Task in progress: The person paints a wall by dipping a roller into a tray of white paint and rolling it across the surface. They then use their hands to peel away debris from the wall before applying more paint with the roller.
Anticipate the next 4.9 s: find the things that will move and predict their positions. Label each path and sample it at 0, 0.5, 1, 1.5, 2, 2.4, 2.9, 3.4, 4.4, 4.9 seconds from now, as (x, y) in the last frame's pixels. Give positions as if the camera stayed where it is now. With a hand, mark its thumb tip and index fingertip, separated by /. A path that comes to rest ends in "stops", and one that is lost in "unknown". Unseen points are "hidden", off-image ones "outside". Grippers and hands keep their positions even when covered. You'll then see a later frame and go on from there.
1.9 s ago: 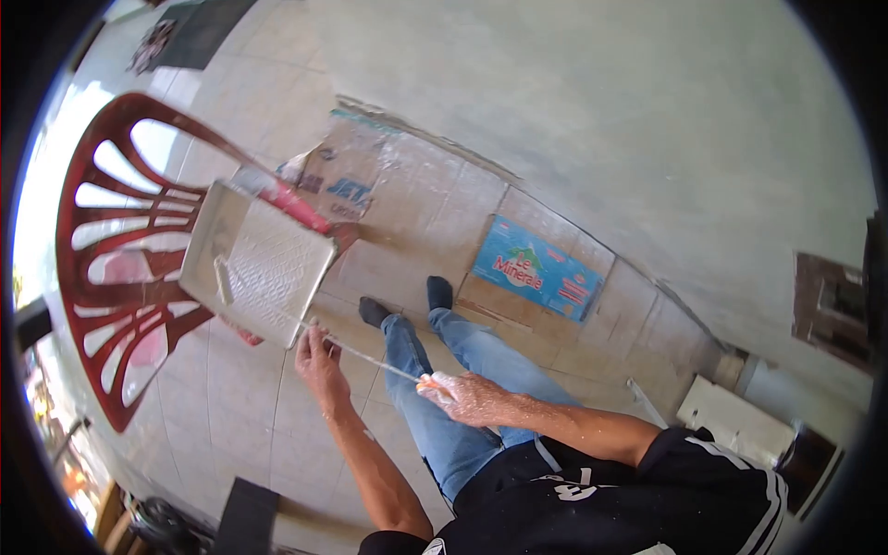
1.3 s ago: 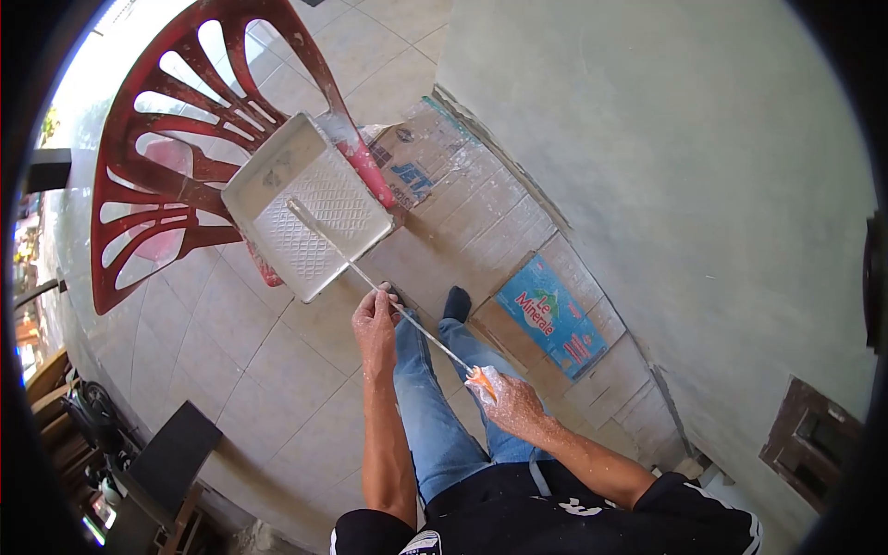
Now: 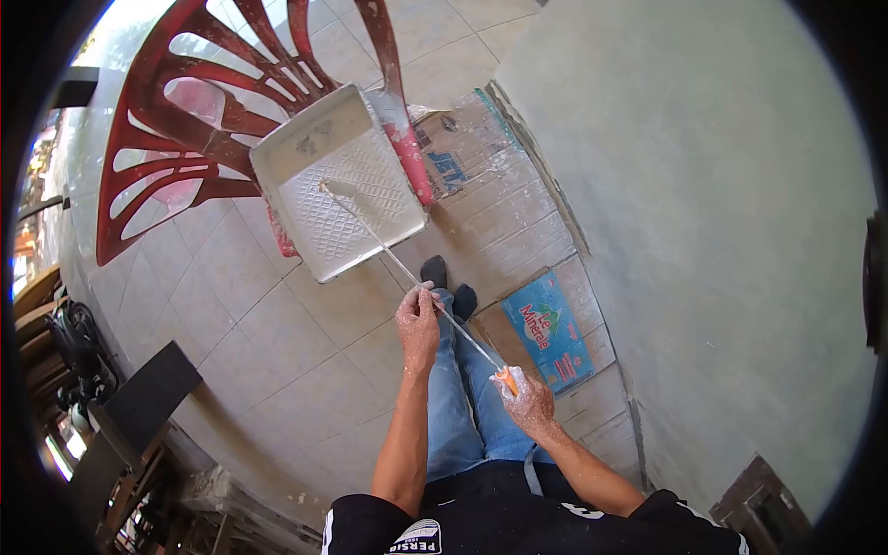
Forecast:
long paint roller with orange handle: (411, 276) (406, 271) (503, 249) (536, 221) (526, 173) (547, 201) (530, 174) (530, 174) (558, 225) (560, 230)
left hand: (427, 288)/(435, 283) (429, 292)/(437, 287) (516, 288)/(520, 285) (541, 233)/(540, 236) (527, 179)/(525, 178) (548, 212)/(544, 209) (534, 182)/(535, 186) (533, 183)/(534, 183) (557, 235)/(557, 234) (563, 242)/(561, 244)
right hand: (499, 383)/(511, 373) (509, 379)/(520, 370) (533, 390)/(542, 389) (545, 315)/(552, 321) (533, 241)/(538, 250) (549, 274)/(553, 283) (544, 241)/(548, 249) (544, 244)/(548, 250) (558, 294)/(559, 301) (565, 296)/(568, 303)

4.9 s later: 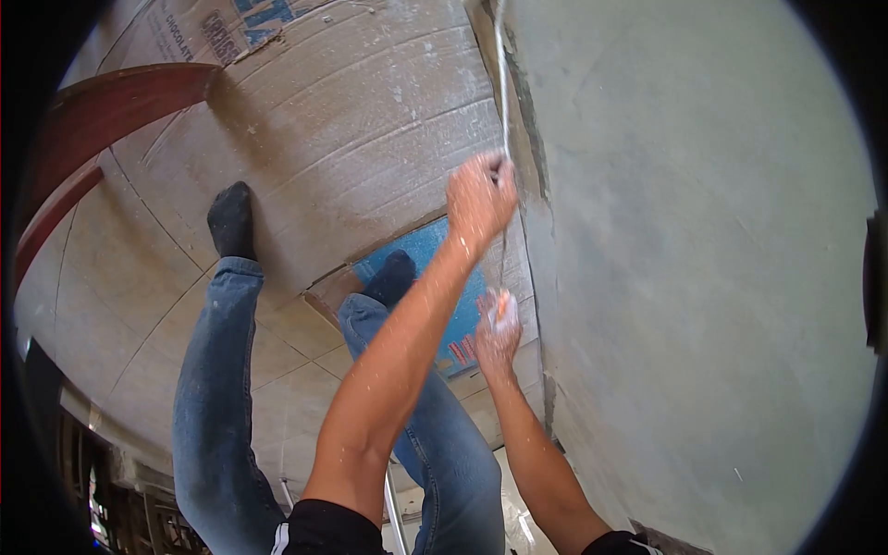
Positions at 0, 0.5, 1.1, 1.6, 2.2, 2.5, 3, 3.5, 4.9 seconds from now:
long paint roller with orange handle: (506, 146) (521, 234) (526, 250) (540, 300) (535, 258) (527, 277) (502, 210) (495, 203) (511, 284)
left hand: (513, 178)/(505, 181) (521, 269)/(515, 269) (526, 283)/(521, 285) (540, 335)/(535, 332) (537, 298)/(530, 291) (525, 320)/(521, 311) (505, 248)/(501, 246) (497, 239)/(495, 237) (507, 308)/(504, 310)
right hand: (490, 301)/(494, 312) (497, 360)/(497, 369) (500, 373)/(502, 382) (507, 419)/(511, 426) (506, 389)/(510, 399) (489, 414)/(492, 420) (475, 328)/(474, 336) (471, 308)/(466, 320) (475, 369)/(476, 379)

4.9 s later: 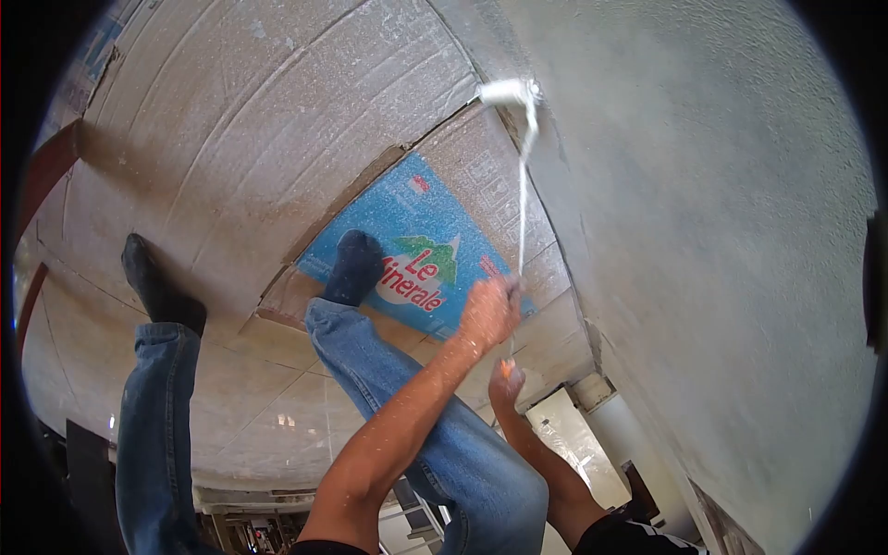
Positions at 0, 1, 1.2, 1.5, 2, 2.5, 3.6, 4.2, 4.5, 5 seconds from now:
long paint roller with orange handle: (522, 239) (532, 277) (495, 208) (543, 288) (532, 273) outside hidden hidden hidden hidden
left hand: (518, 284)/(513, 285) (524, 323)/(518, 321) (505, 268)/(499, 272) (539, 338)/(532, 341) (531, 331)/(521, 336) outside unknown
right hand: (494, 354)/(497, 366) (489, 393)/(490, 405) (482, 355)/(484, 368) (506, 408)/(506, 418) (501, 412)/(504, 420) outside unknown

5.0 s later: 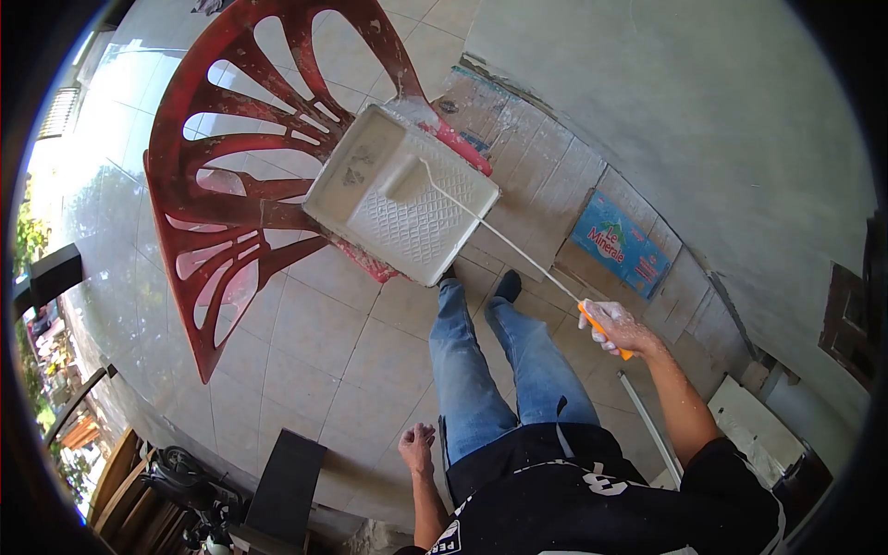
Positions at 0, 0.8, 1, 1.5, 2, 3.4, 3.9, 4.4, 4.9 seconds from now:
long paint roller with orange handle: (506, 241) (533, 264) (511, 249) (587, 256) (590, 134) (580, 101) (582, 95) (573, 90) (559, 76)
left hand: (419, 425)/(422, 426) (413, 409)/(417, 412) (408, 401)/(410, 403) (398, 360)/(405, 363) (445, 332)/(451, 337) (604, 106)/(595, 109) (594, 93)/(603, 99) (584, 88)/(592, 92) (571, 67)/(580, 71)
right hand: (589, 302)/(590, 330) (604, 330)/(601, 352) (586, 325)/(583, 347) (670, 384)/(660, 393) (634, 179)/(630, 197) (614, 99)/(613, 113) (620, 88)/(617, 101) (609, 80)/(606, 95) (594, 52)/(587, 62)

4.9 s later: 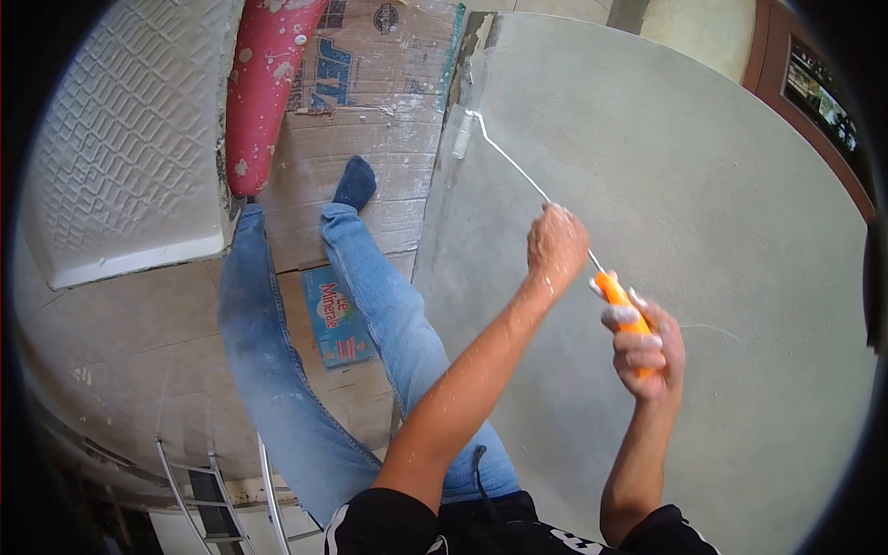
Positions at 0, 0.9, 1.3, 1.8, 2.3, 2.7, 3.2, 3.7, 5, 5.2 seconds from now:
long paint roller with orange handle: (549, 205) (564, 240) (492, 253) (494, 216) (515, 258) (553, 291) (604, 336) (527, 186) (247, 396) (152, 366)
left hand: (567, 212)/(563, 227) (581, 253)/(567, 251) (505, 256)/(503, 265) (507, 227)/(501, 228) (533, 266)/(524, 261) (567, 289)/(561, 299) (614, 338)/(594, 324) (536, 207)/(521, 203) (180, 489)/(191, 496) (177, 493)/(188, 499)
right hand: (644, 298)/(621, 289) (649, 353)/(622, 337) (552, 328)/(533, 324) (552, 273)/(538, 273) (581, 340)/(563, 334) (636, 390)/(614, 382) (675, 440)/(657, 428) (604, 272)/(588, 273) outside outside

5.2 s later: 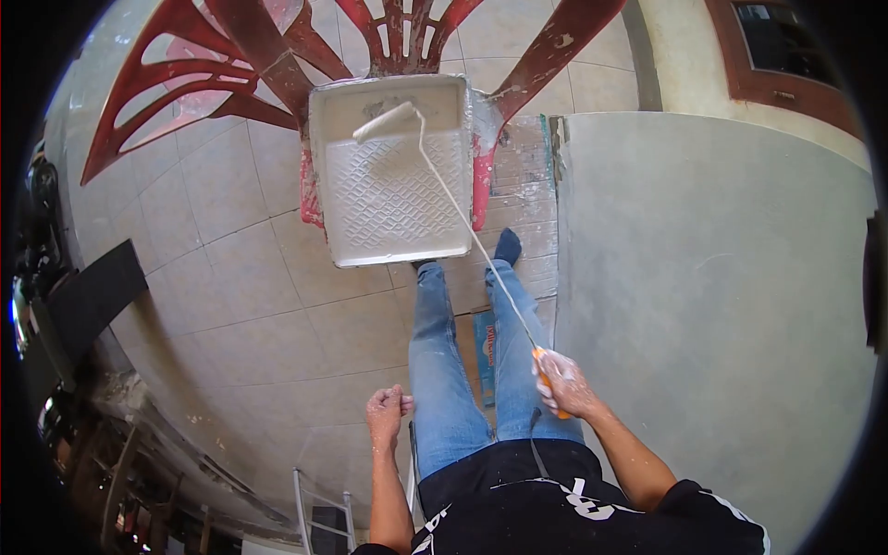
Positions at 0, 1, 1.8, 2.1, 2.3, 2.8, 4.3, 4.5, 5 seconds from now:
long paint roller with orange handle: (479, 246) (489, 288) (490, 282) (508, 297) (563, 345) (603, 207) (607, 147) (598, 127) (589, 113)
left hand: (398, 386)/(402, 395) (375, 364)/(382, 372) (367, 363)/(373, 369) (388, 353)/(395, 359) (508, 353)/(510, 366) (596, 211)/(594, 218) (604, 168)/(598, 171) (556, 224)/(557, 223) (495, 286)/(498, 281)
right hand: (542, 357)/(538, 376) (544, 415)/(538, 435) (525, 404)/(517, 429) (564, 440)/(562, 446) (608, 480)/(608, 472) (636, 261)/(621, 255) (639, 174)/(644, 159) (640, 149)/(637, 137) (631, 111)/(629, 110)

